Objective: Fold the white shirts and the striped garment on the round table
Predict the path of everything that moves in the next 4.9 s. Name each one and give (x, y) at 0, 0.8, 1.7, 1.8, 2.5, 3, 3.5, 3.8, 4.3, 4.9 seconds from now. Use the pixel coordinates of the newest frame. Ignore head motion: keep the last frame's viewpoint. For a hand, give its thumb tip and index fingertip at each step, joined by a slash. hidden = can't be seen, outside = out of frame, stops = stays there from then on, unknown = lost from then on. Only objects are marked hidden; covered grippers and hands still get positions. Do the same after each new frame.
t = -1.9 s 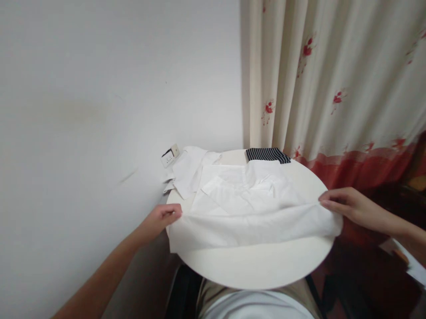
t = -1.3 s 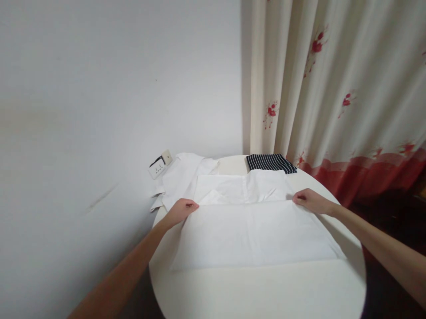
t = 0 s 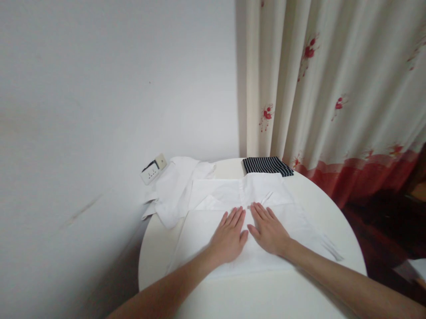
white shirt: (248, 226) (246, 248) stops
left hand: (247, 232)/(246, 212) (197, 248)/(198, 228) (211, 243)/(212, 223) (201, 243)/(201, 224) (234, 255)/(236, 230) (223, 201)/(224, 192) (209, 200)/(212, 195) (208, 202)/(211, 201) (191, 227)/(191, 230) (192, 232)/(185, 239)
right hand: (251, 225)/(251, 207) (296, 235)/(293, 216) (283, 236)/(280, 216) (292, 232)/(290, 215) (260, 247)/(257, 223) (260, 196)/(261, 187) (280, 188)/(277, 184) (287, 185)/(282, 181) (297, 206)/(298, 212) (297, 220)/(301, 224)

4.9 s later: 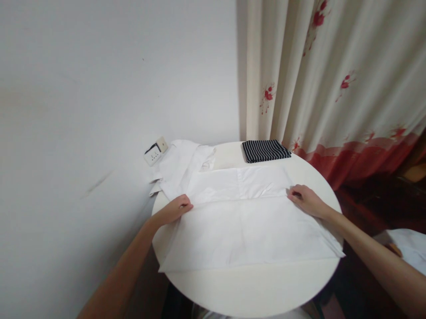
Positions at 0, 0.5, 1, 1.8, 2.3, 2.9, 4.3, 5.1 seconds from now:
left hand: (193, 205)/(188, 212) (193, 205)/(190, 210) (193, 209)/(189, 215) (243, 206)/(241, 208) (240, 212)/(240, 211) (249, 228)/(250, 205) (184, 261)/(192, 237) (164, 274)/(176, 264)
right hand: (289, 196)/(292, 199) (289, 196)/(291, 199) (290, 197)/(294, 204) (253, 205)/(252, 206) (254, 208)/(254, 207) (250, 219)/(245, 203) (308, 236)/(299, 215) (343, 261)/(326, 249)

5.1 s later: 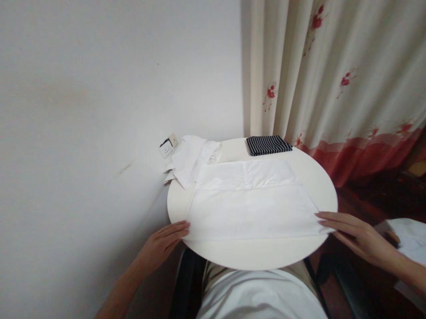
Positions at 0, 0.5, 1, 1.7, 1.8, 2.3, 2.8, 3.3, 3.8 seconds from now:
white shirt: (250, 200) (252, 204) (249, 188) (247, 189) (247, 189) (247, 188) (247, 188) (247, 188) (250, 197)
left hand: (180, 239)/(189, 233) (167, 212)/(170, 216) (200, 169)/(199, 172) (202, 176)/(202, 178) (203, 177)/(202, 178) (205, 175)/(204, 171) (250, 191)/(251, 181) (199, 203)/(201, 192) (198, 209)/(203, 199)
right hand: (333, 233)/(318, 224) (340, 194)/(337, 192) (291, 164)/(291, 167) (287, 165)/(287, 167) (287, 165)/(287, 168) (285, 161)/(287, 159) (253, 188)/(252, 179) (288, 184)/(289, 175) unknown

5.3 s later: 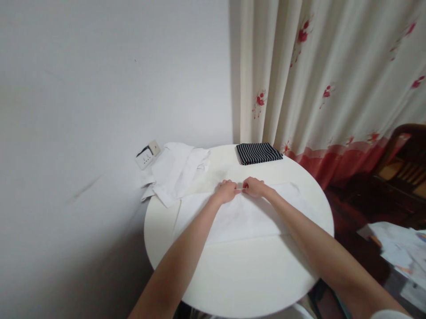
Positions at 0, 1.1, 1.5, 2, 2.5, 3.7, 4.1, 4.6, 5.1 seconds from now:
left hand: (241, 191)/(238, 192) (249, 197)/(248, 185) (249, 197)/(249, 186) (248, 197)/(249, 186) (248, 196)/(250, 186) (246, 199)/(248, 185) (242, 195)/(248, 184) stops
right hand: (244, 191)/(245, 191) (250, 184)/(253, 177) (265, 190)/(267, 180) (260, 189)/(259, 178) (251, 195)/(249, 186) (252, 192)/(249, 184) (248, 190)/(247, 182) (246, 194)/(247, 184) (289, 180)/(294, 172)

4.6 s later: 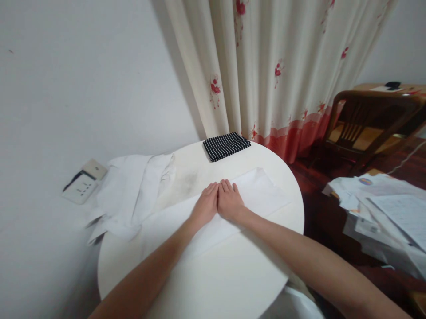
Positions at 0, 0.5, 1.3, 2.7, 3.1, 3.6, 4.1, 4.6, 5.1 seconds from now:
right hand: (219, 196)/(219, 184) (258, 168)/(261, 159) (222, 199)/(218, 186) (220, 196)/(218, 185) (220, 196)/(218, 185) (222, 193)/(222, 181) (232, 183)/(232, 171) (221, 199)/(219, 187) (222, 199)/(219, 186)

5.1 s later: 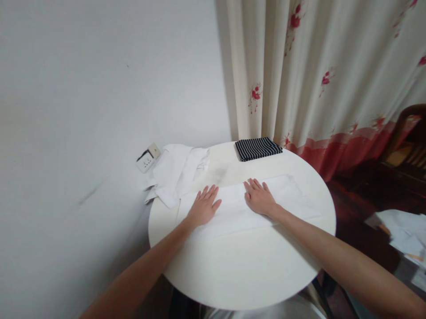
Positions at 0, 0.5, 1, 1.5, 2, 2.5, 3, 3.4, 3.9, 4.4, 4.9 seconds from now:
white shirt: (244, 206) (244, 206) (244, 206) (244, 206) (244, 206) (244, 206) (244, 206) (244, 206) (239, 206) (251, 203) (257, 203)
left hand: (219, 201)/(219, 189) (230, 203)/(229, 191) (242, 207)/(244, 194) (243, 208)/(244, 196) (247, 197)/(248, 187) (242, 195)/(243, 185) (243, 196)/(244, 186) (244, 197)/(244, 186) (245, 198)/(245, 185) (255, 199)/(252, 186) (275, 221)/(263, 194)
right hand: (247, 194)/(246, 183) (247, 194)/(245, 183) (244, 203)/(242, 192) (267, 194)/(268, 183) (265, 192)/(265, 183) (244, 191)/(242, 182) (281, 181)/(281, 174) (291, 185)/(295, 178) (289, 188)/(288, 187) (289, 168)/(284, 169) (288, 159)/(283, 161)

